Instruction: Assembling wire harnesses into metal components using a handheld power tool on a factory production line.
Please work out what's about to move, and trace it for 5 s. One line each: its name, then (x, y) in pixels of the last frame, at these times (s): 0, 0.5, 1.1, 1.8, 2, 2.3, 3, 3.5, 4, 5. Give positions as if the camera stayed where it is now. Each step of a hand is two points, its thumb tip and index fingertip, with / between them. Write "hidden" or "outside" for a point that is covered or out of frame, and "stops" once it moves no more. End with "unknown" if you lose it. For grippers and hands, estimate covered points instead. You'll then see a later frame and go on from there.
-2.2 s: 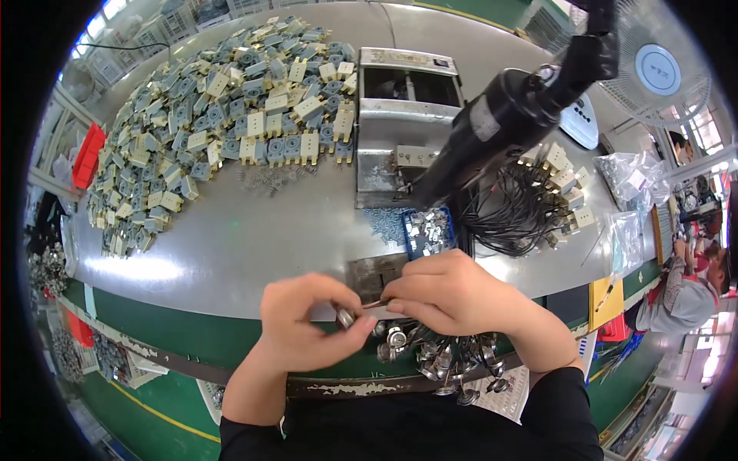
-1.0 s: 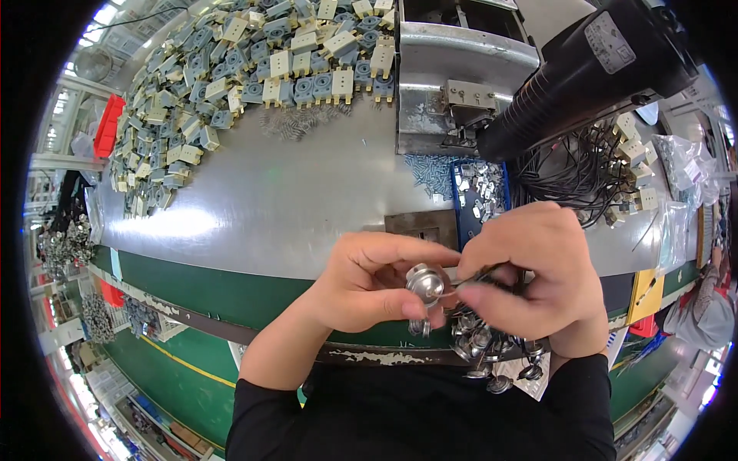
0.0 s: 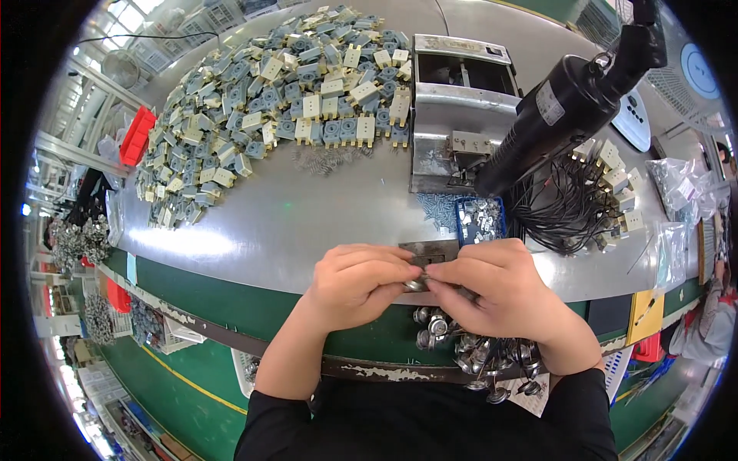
round metal capsule with black lead: (414, 284) (401, 253) (406, 258) (445, 260) (444, 258) (426, 253) (420, 259) (501, 259) (501, 288) (451, 274)
grey and cream switch housing: hidden hidden hidden hidden (233, 176) (269, 190) (334, 244) (380, 276) (433, 273) (430, 268)
left hand: (397, 274)/(408, 270) (397, 249)/(405, 233) (412, 264)/(415, 250) (341, 232)/(320, 190) (262, 199)/(239, 172) (276, 196)/(265, 181) (342, 256)/(346, 228) (383, 283)/(376, 238) (427, 287)/(434, 262) (395, 155)/(386, 146)
right hand: (437, 287)/(429, 269) (448, 273)/(420, 243) (448, 287)/(413, 250) (486, 268)/(476, 241) (490, 255)/(484, 233) (489, 247)/(486, 234) (480, 236)/(482, 228) (500, 241)/(508, 238) (498, 241)/(503, 223) (492, 258)/(485, 253)

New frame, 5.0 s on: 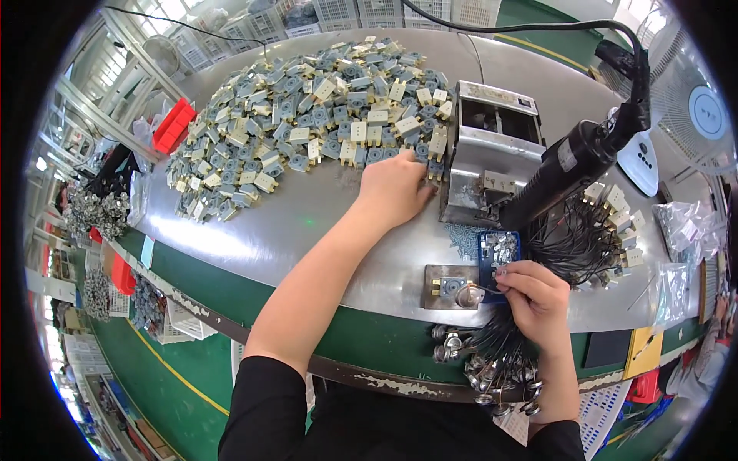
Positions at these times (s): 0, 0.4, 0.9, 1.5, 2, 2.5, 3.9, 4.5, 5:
round metal capsule with black lead: (469, 296) (465, 316) (499, 259) (489, 266) (483, 267) (453, 279) (454, 290) stops
left hand: (428, 187)/(420, 177) (418, 219)/(417, 213) (431, 262)/(431, 257) (455, 297)/(452, 286) (454, 301)/(453, 284) (457, 295)/(461, 258) (455, 304)/(462, 281) stops
right hand: (506, 285)/(501, 280) (504, 306)/(498, 297) (518, 272)/(506, 269) (512, 278)/(502, 274) (506, 279)/(498, 276) (479, 288)/(477, 278) (486, 286)/(477, 279) (481, 278)/(476, 272) (475, 284)/(461, 259)

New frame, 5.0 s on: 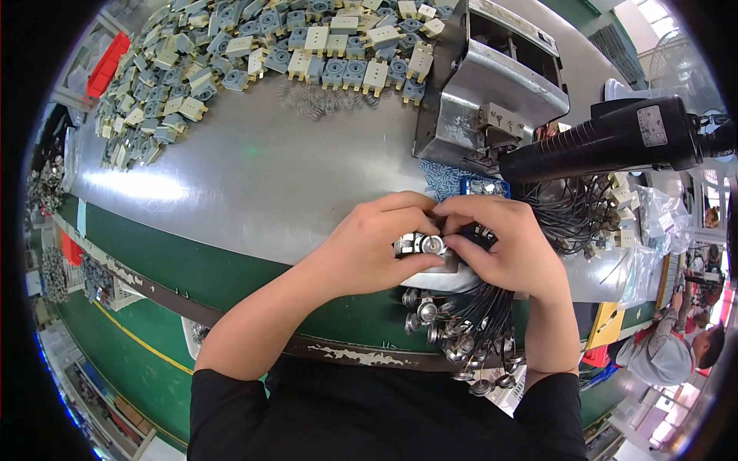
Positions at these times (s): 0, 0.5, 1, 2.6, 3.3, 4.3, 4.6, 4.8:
black electric screwdriver: (605, 141) (605, 141) (618, 137) (603, 231) (587, 256) (631, 114) (623, 107) (624, 103)
right hand: (457, 243)/(443, 211) (465, 238)/(467, 219) (667, 176)/(573, 61) (675, 324)/(586, 99) (618, 366)/(568, 193) (704, 159)/(628, 55) (695, 144)/(611, 47) (694, 144)/(611, 46)

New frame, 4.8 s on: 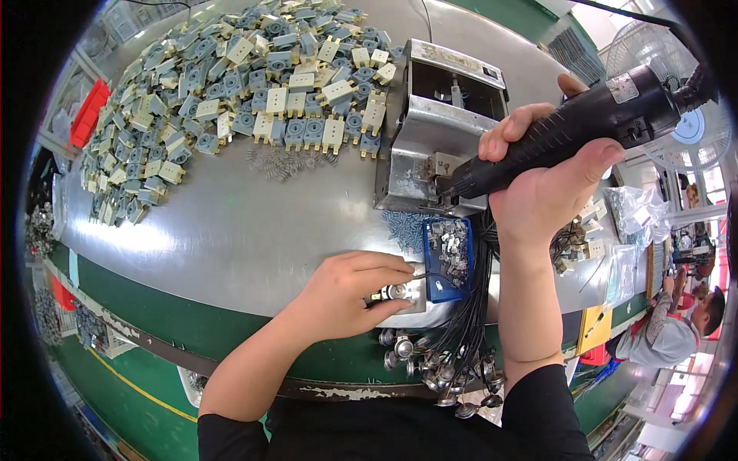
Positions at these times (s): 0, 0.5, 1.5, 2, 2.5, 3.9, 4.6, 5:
round metal capsule with black lead: (395, 292) (396, 292) (399, 289) (395, 291) (403, 287) (464, 312) hidden hidden
grey and cream switch housing: (386, 294) (386, 295) hidden hidden (393, 291) (458, 317) hidden hidden
black electric screwdriver: (567, 130) (567, 135) (511, 268) (501, 294) (548, 193) (536, 159) stops
left hand: (401, 306)/(407, 280) (401, 306)/(407, 280) (408, 305)/(403, 285) (406, 302)/(405, 284) (407, 300)/(413, 276) (402, 333)/(383, 305) (415, 356)/(432, 339) (420, 360)/(443, 350)
right hand: (637, 166)/(553, 71) (630, 176)/(541, 84) (554, 382)/(448, 204) (523, 412)/(439, 248) (613, 281)/(517, 104) (474, 291)/(499, 275) (480, 287)/(496, 290) (485, 277)/(495, 284)

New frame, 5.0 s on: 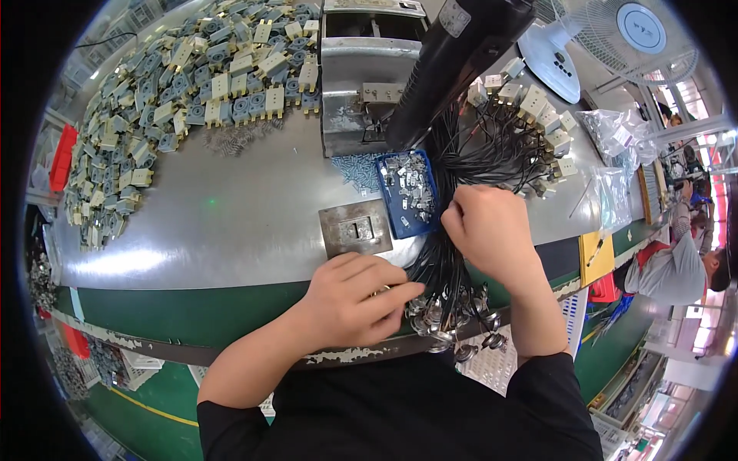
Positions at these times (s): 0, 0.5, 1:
round metal capsule with black lead: (379, 294) (310, 258) (299, 240)
left hand: (398, 305)/(417, 287) (340, 276)/(328, 253) (296, 232)/(293, 242)
right hand: (452, 205)/(466, 212) (396, 227)/(399, 208) (338, 244)/(328, 232)

